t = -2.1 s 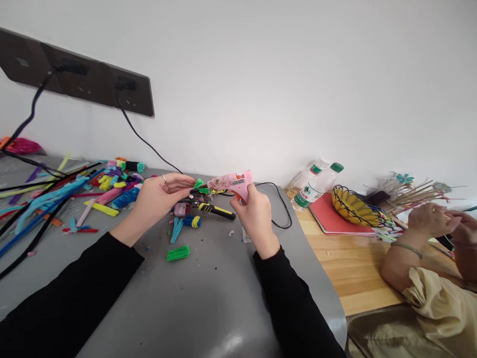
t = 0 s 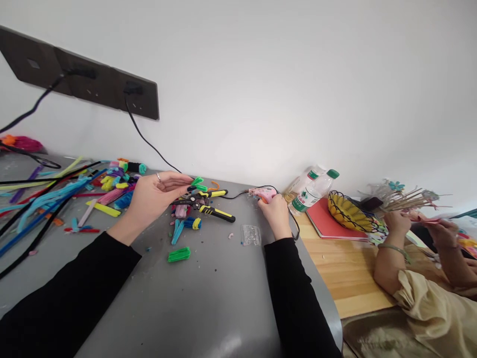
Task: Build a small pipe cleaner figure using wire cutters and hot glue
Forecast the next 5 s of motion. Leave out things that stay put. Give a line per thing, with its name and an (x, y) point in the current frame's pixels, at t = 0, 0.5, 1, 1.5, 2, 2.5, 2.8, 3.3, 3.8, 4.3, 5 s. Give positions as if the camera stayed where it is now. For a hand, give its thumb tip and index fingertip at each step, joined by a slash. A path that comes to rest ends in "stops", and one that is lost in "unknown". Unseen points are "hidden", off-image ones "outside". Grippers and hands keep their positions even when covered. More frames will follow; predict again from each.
small folded green pipe cleaner: (198, 184) (215, 200) (213, 198) (211, 198) (210, 201) (211, 203) stops
left hand: (193, 188)/(190, 181) (205, 198)/(209, 202) (210, 199)/(212, 192) (206, 199)/(209, 199) (203, 194)/(208, 201) (205, 198)/(209, 203) (205, 199)/(210, 204) (206, 202)/(210, 206) (202, 202)/(209, 210) stops
right hand: (263, 203)/(270, 201) (219, 197)/(209, 201) (218, 199)/(215, 198) (217, 202)/(212, 200) (218, 202)/(212, 202) (214, 205)/(206, 205) (214, 205)/(207, 207) (214, 205)/(208, 208) stops

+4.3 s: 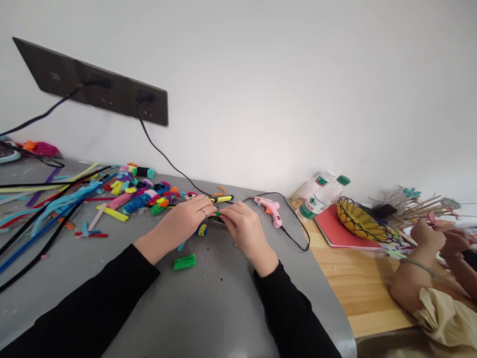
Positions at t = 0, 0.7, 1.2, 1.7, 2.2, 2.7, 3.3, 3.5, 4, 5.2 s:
right hand: (220, 213)/(213, 216) (219, 215)/(213, 217) (218, 215)/(213, 219) (219, 214)/(214, 220) (219, 213)/(215, 212) (222, 212)/(216, 215) (222, 212)/(213, 217) (222, 211)/(217, 218) (222, 210)/(216, 214) (227, 215)/(222, 227)

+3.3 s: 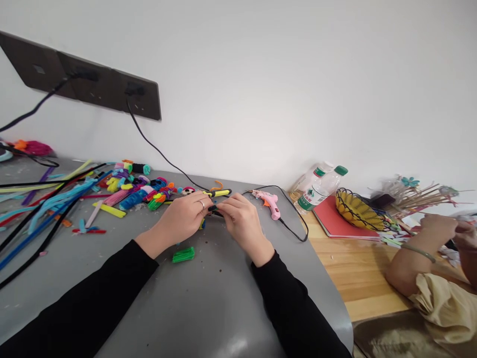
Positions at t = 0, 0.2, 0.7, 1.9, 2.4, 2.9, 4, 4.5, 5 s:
small folded green pipe cleaner: (214, 208) (213, 207) (214, 202) hidden (213, 201) (212, 200) (213, 214) (208, 228) (199, 261)
larger green pipe cleaner bundle: (183, 255) (183, 255) (183, 255) (183, 255) (183, 255) (183, 255) (184, 254) (164, 238) (174, 248)
left hand: (206, 204)/(212, 212) (206, 202)/(210, 212) (207, 198)/(210, 206) (211, 203)/(210, 214) (205, 196)/(212, 200) (206, 193)/(202, 206) (177, 254)/(187, 252) (153, 239)/(162, 228) (163, 250)/(174, 246)
right hand: (219, 205)/(211, 211) (219, 205)/(214, 211) (218, 203)/(213, 208) (224, 208)/(219, 221) (217, 203)/(211, 203) (220, 202)/(213, 204) (221, 217)/(212, 218) (212, 227)/(205, 231) (221, 224)/(219, 218)

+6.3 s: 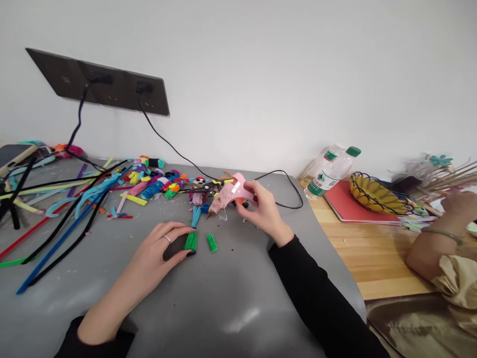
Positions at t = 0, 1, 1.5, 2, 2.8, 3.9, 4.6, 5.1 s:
pink hot glue gun: (231, 192) (207, 209) (205, 209) (204, 210) (206, 207) (209, 202) (252, 172) (278, 183)
right hand: (238, 201)/(241, 190) (217, 213)/(214, 202) (216, 214)/(212, 202) (216, 216)/(210, 203) (217, 214)/(213, 203) (222, 207)/(217, 197) (257, 183)/(260, 171) (275, 182)/(277, 176)

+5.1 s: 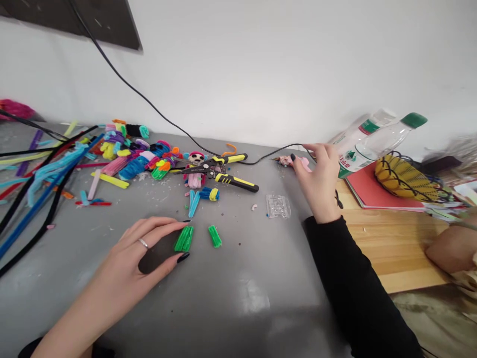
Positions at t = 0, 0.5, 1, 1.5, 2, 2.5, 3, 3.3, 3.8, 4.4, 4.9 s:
small folded green pipe cleaner: (215, 236) (213, 237) (208, 229) (189, 233) (185, 238) (187, 239) (187, 241) (187, 240) (185, 238) (196, 243) (193, 248)
larger green pipe cleaner bundle: (184, 239) (183, 243) (182, 243) (183, 244) (182, 244) (182, 242) (182, 242) (182, 242) (179, 238) (190, 245) (189, 252)
left hand: (180, 249)/(187, 228) (184, 250)/(180, 232) (181, 248)/(179, 237) (178, 244)/(176, 234) (178, 243)/(175, 238) (180, 243)/(178, 234) (180, 244)/(181, 233) (180, 242)/(183, 230) (177, 244)/(182, 230) (169, 257)/(186, 239) (183, 251)/(185, 247)
right hand: (292, 162)/(296, 154) (219, 241)/(208, 236) (211, 235)/(208, 239) (198, 239)/(201, 247) (194, 244)/(194, 252) (194, 247)/(188, 254) (191, 255)/(191, 261) (192, 255)/(191, 259) (197, 241)/(194, 238) (188, 255)/(187, 240) (189, 252)/(191, 248)

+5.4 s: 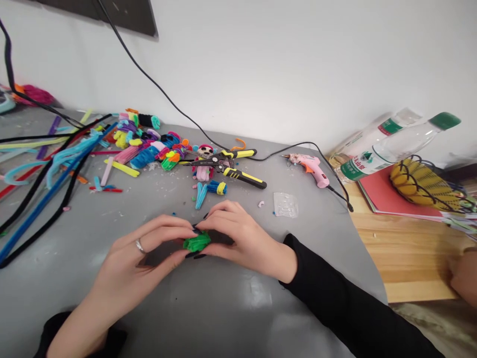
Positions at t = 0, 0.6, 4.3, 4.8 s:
small folded green pipe cleaner: (200, 241) (180, 216) (198, 231) (198, 231)
larger green pipe cleaner bundle: (195, 245) (177, 221) (195, 226) (195, 226)
left hand: (186, 242)/(194, 239) (172, 224)/(172, 220) unknown
right hand: (196, 251)/(193, 234) (223, 207)/(215, 210) (234, 207)/(230, 175) (236, 203)/(221, 190)

